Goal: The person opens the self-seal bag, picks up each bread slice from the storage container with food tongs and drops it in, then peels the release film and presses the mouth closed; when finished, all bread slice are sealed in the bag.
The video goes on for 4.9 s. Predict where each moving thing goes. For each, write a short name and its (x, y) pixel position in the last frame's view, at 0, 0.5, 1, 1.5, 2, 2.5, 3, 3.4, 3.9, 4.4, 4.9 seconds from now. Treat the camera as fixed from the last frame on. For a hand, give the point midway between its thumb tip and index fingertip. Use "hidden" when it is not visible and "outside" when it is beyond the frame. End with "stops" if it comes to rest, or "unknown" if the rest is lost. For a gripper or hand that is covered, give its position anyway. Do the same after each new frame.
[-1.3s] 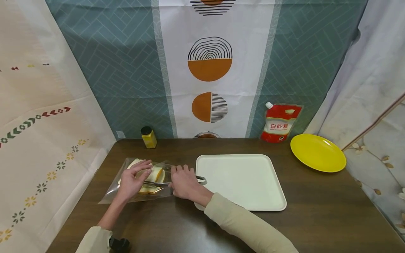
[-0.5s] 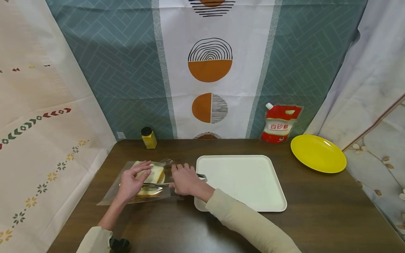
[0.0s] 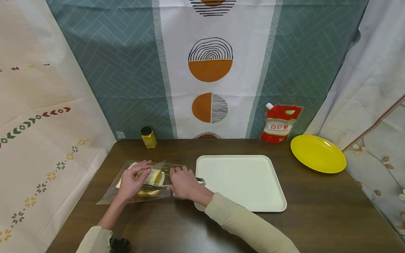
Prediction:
metal food tongs: (168, 181) (168, 181) (167, 182) (168, 183) (169, 183) (170, 184) (175, 184) (185, 184) (198, 186) (226, 190) (259, 191)
right hand: (167, 179) (167, 179) (166, 181) (166, 180) (167, 181) (168, 183) (173, 183) (182, 184) (196, 187) (221, 189) (254, 188)

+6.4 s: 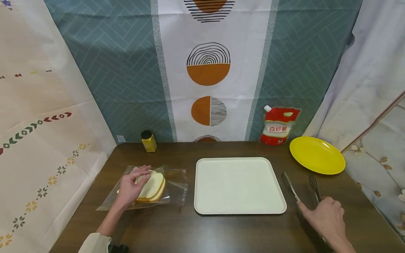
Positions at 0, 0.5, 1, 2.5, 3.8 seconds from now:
right hand: (311, 204) (309, 206) (308, 208) (182, 228) (168, 199)

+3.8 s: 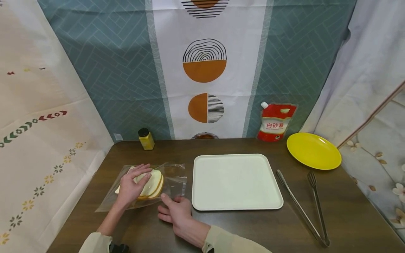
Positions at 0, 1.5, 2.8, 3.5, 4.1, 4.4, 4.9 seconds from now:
clear self-seal bag: (144, 186) (146, 188) (147, 187) (149, 190) (151, 197) (157, 203) (173, 208)
bread slice: (144, 182) (146, 183) (148, 182) (144, 186) (143, 200) (148, 210) (167, 220)
bread slice: (149, 197) (151, 197) (153, 196) (152, 199) (157, 205) (164, 211) (175, 199)
clear release film strip: (184, 182) (184, 181) (185, 181) (183, 170) (174, 171) (174, 171) (182, 172)
left hand: (148, 173) (166, 159) (170, 166) (162, 157) (148, 160) (144, 166) (146, 178)
right hand: (165, 197) (166, 201) (166, 202) (174, 195) (181, 196) (188, 195) (206, 190)

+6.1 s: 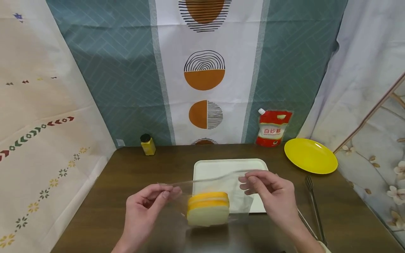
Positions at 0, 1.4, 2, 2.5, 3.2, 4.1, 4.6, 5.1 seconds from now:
clear self-seal bag: (208, 200) (218, 208) stops
bread slice: (208, 213) (215, 230) stops
bread slice: (208, 197) (216, 213) (216, 213) (202, 216) (200, 214) (201, 215) (202, 214) (204, 212)
clear release film strip: (214, 178) (217, 178) (217, 179) (220, 177) (221, 174) (227, 178) stops
left hand: (170, 191) (182, 197) (184, 194) (185, 192) (186, 192) (191, 203) stops
right hand: (245, 177) (256, 188) (249, 178) (185, 185) (179, 185) (186, 196) (189, 195) (186, 199)

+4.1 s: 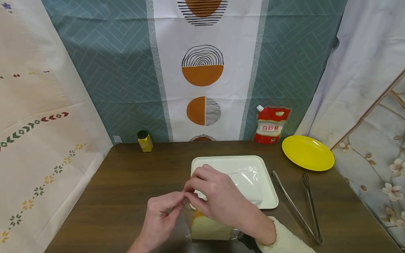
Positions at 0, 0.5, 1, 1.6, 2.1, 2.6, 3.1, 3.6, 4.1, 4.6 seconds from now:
bread slice: (199, 213) (199, 212) (202, 210) (200, 209) (202, 208) (212, 208) stops
clear release film strip: (225, 176) (227, 175) (226, 175) (226, 174) (227, 174) (202, 184) (207, 179) (223, 173) (241, 169) (264, 163)
left hand: (188, 201) (189, 201) (190, 203) (191, 203) (193, 200) (190, 199) (186, 195) (182, 193) stops
right hand: (184, 194) (186, 193) (183, 197) (186, 196) (189, 190) (203, 176) (218, 165) (242, 155) (271, 149) (299, 145)

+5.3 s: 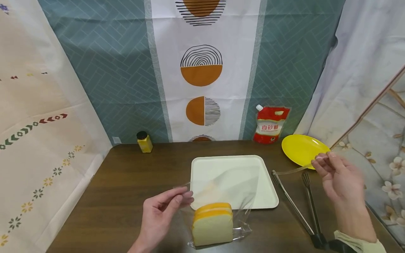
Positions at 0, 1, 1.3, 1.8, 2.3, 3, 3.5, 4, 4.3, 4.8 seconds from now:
clear release film strip: (295, 170) (266, 226) (262, 230) hidden hidden (271, 225) stops
left hand: (183, 194) (183, 195) (184, 195) (184, 195) (184, 195) (184, 195) (178, 192) (176, 191) stops
right hand: (327, 154) (268, 220) (257, 231) (260, 230) (264, 210) (269, 195) (247, 179) (255, 184) stops

